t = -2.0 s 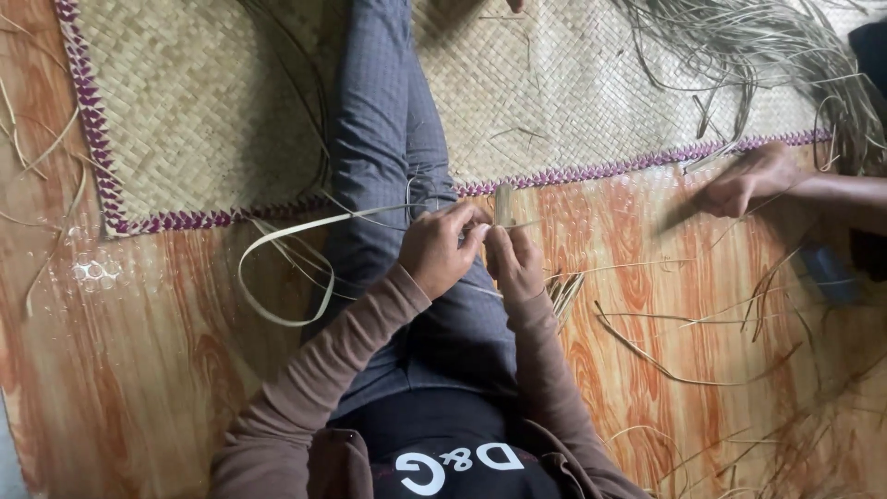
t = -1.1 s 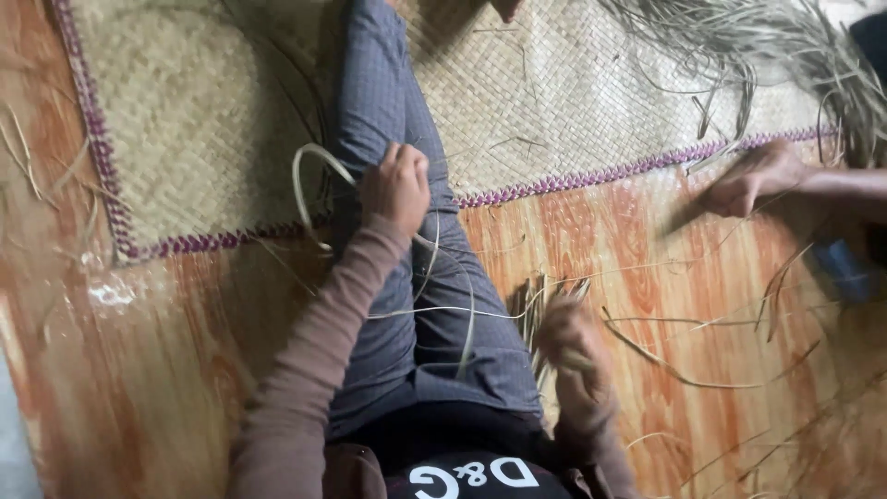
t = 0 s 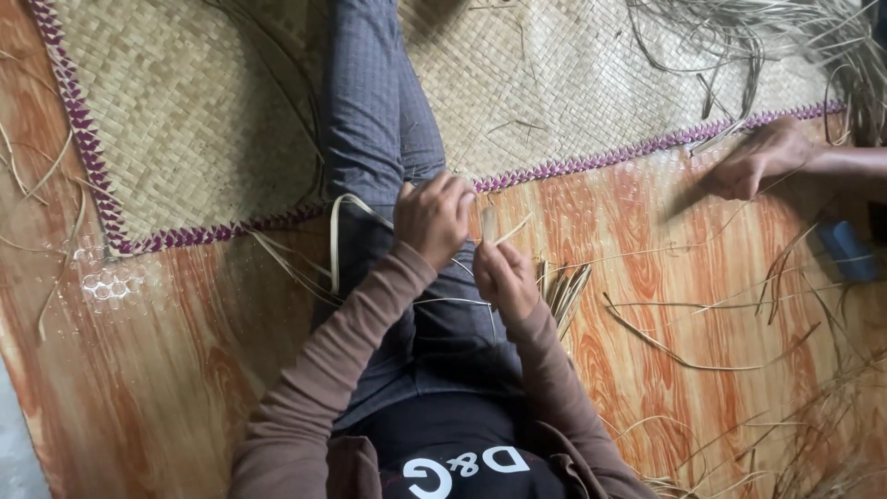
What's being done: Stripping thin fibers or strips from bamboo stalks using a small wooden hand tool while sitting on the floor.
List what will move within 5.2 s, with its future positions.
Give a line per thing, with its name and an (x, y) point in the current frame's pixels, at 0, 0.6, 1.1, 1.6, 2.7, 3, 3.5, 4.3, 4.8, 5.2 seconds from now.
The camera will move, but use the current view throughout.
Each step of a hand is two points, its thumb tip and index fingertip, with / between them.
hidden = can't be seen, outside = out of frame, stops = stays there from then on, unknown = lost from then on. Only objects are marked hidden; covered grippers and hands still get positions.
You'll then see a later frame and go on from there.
flat wooden stripping tool: (488, 243) (516, 271) (494, 219) (471, 400) (524, 233) (513, 247) (532, 296) (595, 251) (582, 236) (533, 232)
long split leaf strip: (352, 198) (358, 198) (357, 209) (358, 184) (359, 169) stops
thin single leaf strip: hidden hidden hidden hidden (496, 266) (481, 224) (484, 210) (517, 245) (519, 239) (501, 243)
left hand: (470, 193)/(466, 191) (466, 190)/(458, 192) (479, 217)/(477, 215) (436, 167)/(438, 171) (501, 212)/(504, 211) (478, 185)/(480, 182) (459, 137)/(465, 134) (495, 194)/(441, 135) (520, 246)/(512, 247) (496, 267)/(499, 259)
right hand: (490, 242)/(481, 272) (520, 246)/(521, 265) (491, 222)/(486, 254) (459, 420)/(474, 422) (504, 226)/(494, 235) (491, 252)/(482, 249) (517, 300)/(508, 297) (556, 247)/(554, 251) (538, 242)/(541, 223) (513, 219)/(516, 239)

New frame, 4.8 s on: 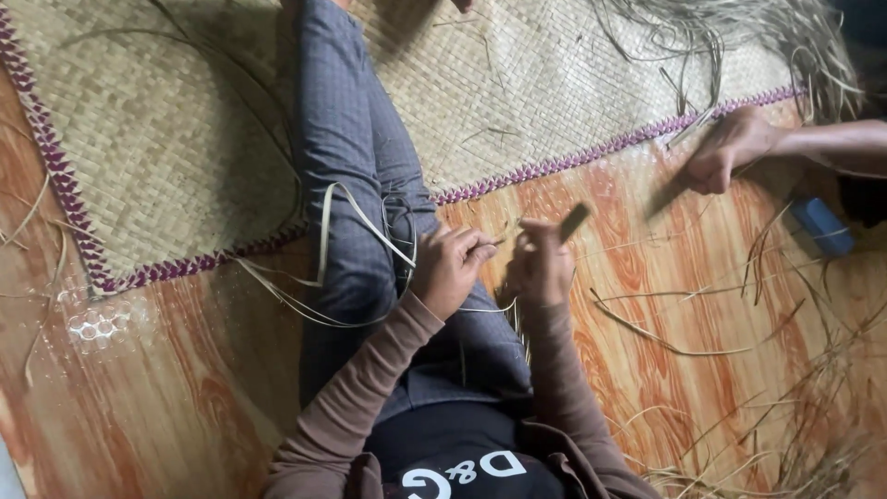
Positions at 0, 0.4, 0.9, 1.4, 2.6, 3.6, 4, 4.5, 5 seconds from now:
flat wooden stripping tool: (560, 233) (512, 233) (508, 223) (522, 188) (488, 252) (481, 250) (489, 252) (528, 255) (511, 252)
thin single leaf strip: (499, 241) (481, 247) (484, 258) (473, 275) (472, 253) (475, 249) (474, 255) (471, 253) (486, 263)
left hand: (500, 248)/(492, 250) (480, 271)/(482, 263) (489, 273)/(480, 278) (454, 328)/(453, 338) (461, 253)/(454, 260) (474, 253)/(468, 257) (461, 252)/(455, 259) (414, 242)/(410, 250) (466, 267)/(462, 273)
right hand: (518, 243)/(519, 224) (490, 222)/(496, 242) (495, 202)/(501, 228) (513, 165)/(510, 185) (499, 246)/(489, 265) (485, 253)/(479, 264) (501, 254)/(488, 268) (543, 256)/(540, 266) (507, 278)/(492, 255)

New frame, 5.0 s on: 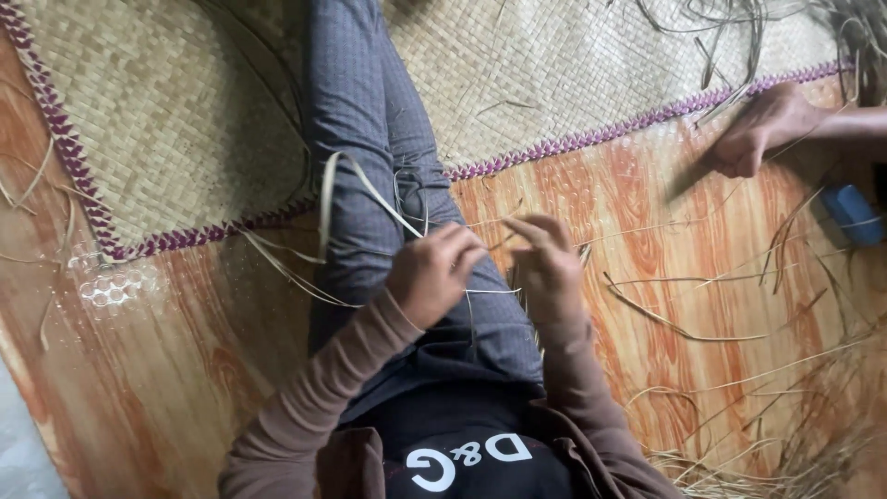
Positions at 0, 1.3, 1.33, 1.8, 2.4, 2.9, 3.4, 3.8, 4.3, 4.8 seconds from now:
flat wooden stripping tool: (527, 233) (492, 216) (489, 217) (498, 203) (551, 193) (689, 240) (479, 216) (505, 165) (503, 198) (479, 195)
thin single leaf strip: (499, 244) (475, 233) (476, 229) (495, 243) (356, 88) (474, 194) (459, 228) (479, 223) (460, 200) (445, 233)
left hand: (478, 247)/(474, 253) (466, 238)/(475, 237) (466, 240)/(472, 238) (492, 256)/(475, 272) (318, 264)/(319, 262) (451, 237)/(461, 235) (452, 237)/(454, 237) (465, 258)/(460, 275) (443, 235)/(450, 242) (427, 247)/(423, 255)
right hand: (520, 259)/(506, 236) (472, 211)/(472, 222) (469, 213)/(472, 223) (485, 189)/(489, 206) (565, 162)/(538, 191) (718, 193)/(678, 203) (457, 194)/(470, 197) (492, 151)/(503, 166) (512, 175)/(496, 195) (489, 193)/(484, 228)

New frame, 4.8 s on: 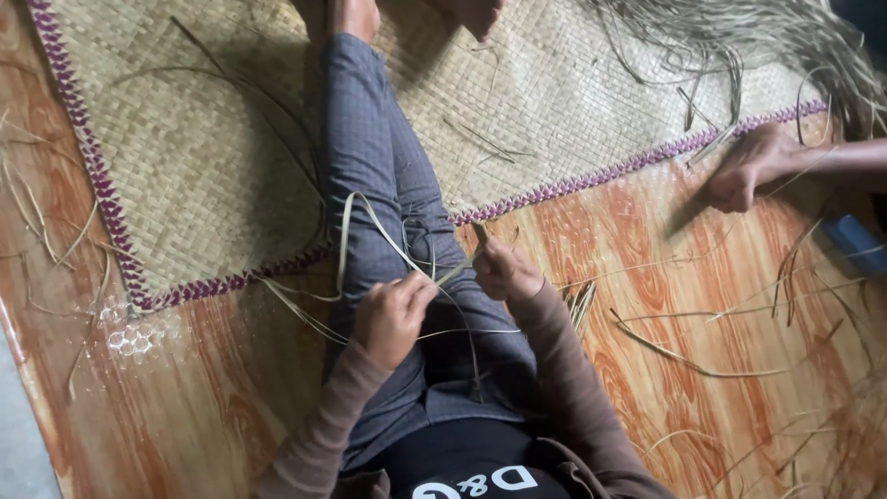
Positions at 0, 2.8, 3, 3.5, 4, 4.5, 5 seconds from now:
flat wooden stripping tool: (484, 241) hidden (556, 250) (504, 271) (593, 291) (498, 274) (521, 269)
long split leaf strip: (356, 194) (356, 194) (356, 194) (330, 268) (258, 198) (454, 241) (459, 253)
thin single leaf strip: (452, 274) (279, 119) (279, 119) hidden hidden hidden hidden
left hand: (435, 288)/(433, 296) (335, 201)/(325, 195) (337, 199)/(318, 187) (278, 329)/(294, 301) (322, 272)/(324, 260) (453, 287)/(456, 293) (452, 302)/(458, 308)

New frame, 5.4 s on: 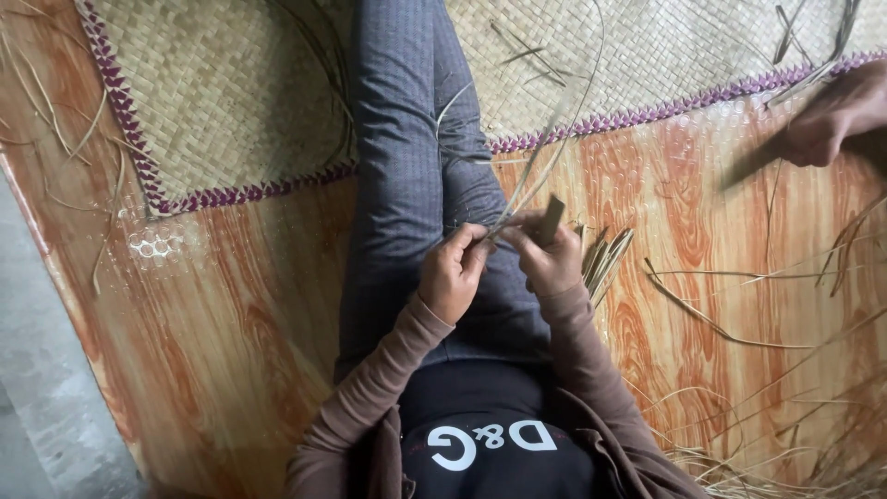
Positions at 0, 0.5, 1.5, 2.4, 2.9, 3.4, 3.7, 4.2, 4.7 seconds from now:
flat wooden stripping tool: (549, 229) (597, 200) (484, 241) (594, 166) (480, 239) (549, 175) (583, 169) (483, 243) (564, 175)
long split leaf strip: (527, 194) (524, 210) (488, 200) (514, 232) (481, 197) (524, 226) (534, 224) (500, 197) (526, 231)
left hand: (491, 241)/(495, 242) (465, 254)/(465, 263) (476, 251)/(471, 253) (447, 286)/(439, 308) (470, 259)/(467, 268) (487, 293)/(475, 313) (474, 286)/(464, 303) (477, 275)/(466, 292) (445, 312)/(435, 327)
right hand: (499, 230)/(511, 226) (579, 182)/(572, 185) (475, 226)/(492, 235) (585, 142)/(590, 168) (461, 233)/(479, 247) (538, 156)/(546, 170) (571, 139)/(574, 167) (468, 234)/(487, 247) (552, 150)/(558, 179)

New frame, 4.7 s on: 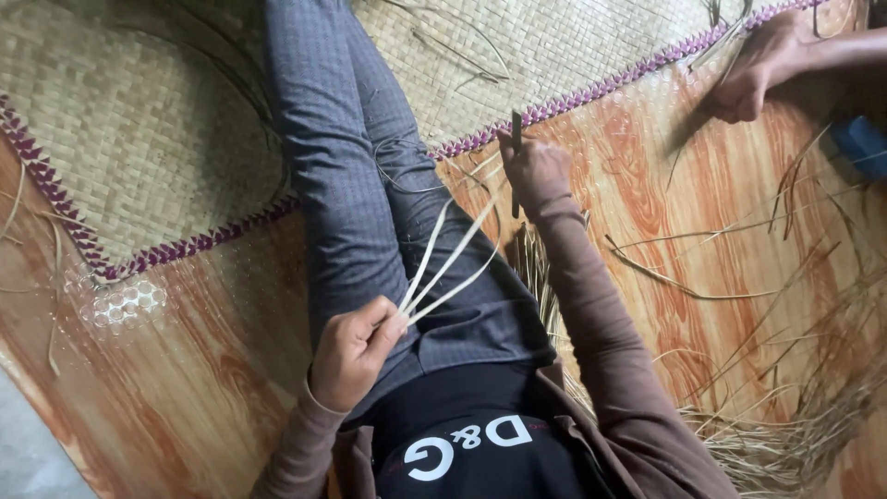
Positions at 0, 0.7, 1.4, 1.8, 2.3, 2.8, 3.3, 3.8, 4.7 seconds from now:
flat wooden stripping tool: (516, 162) (476, 216) (489, 177) (495, 195) (553, 221) (438, 262) (451, 237) (448, 240) (434, 259)
long split leaf strip: (474, 225) (446, 203) (455, 233) (422, 248) (450, 215) (434, 213) (412, 239) (426, 228) (411, 225)
left hand: (406, 319)/(399, 334) (426, 271)/(423, 288) (393, 323)/(385, 342) (303, 293)/(297, 262) (439, 245)/(438, 240) (408, 173)/(413, 173) (405, 107)/(380, 78) (427, 232)/(432, 226) (408, 201)/(413, 200)
right hand: (499, 139)/(511, 166) (456, 215)/(455, 222) (475, 172)/(486, 182) (473, 174)/(488, 205) (515, 209)/(495, 224) (412, 280)/(422, 284) (428, 243)/(436, 263) (427, 241)/(431, 260) (417, 268)/(414, 273)

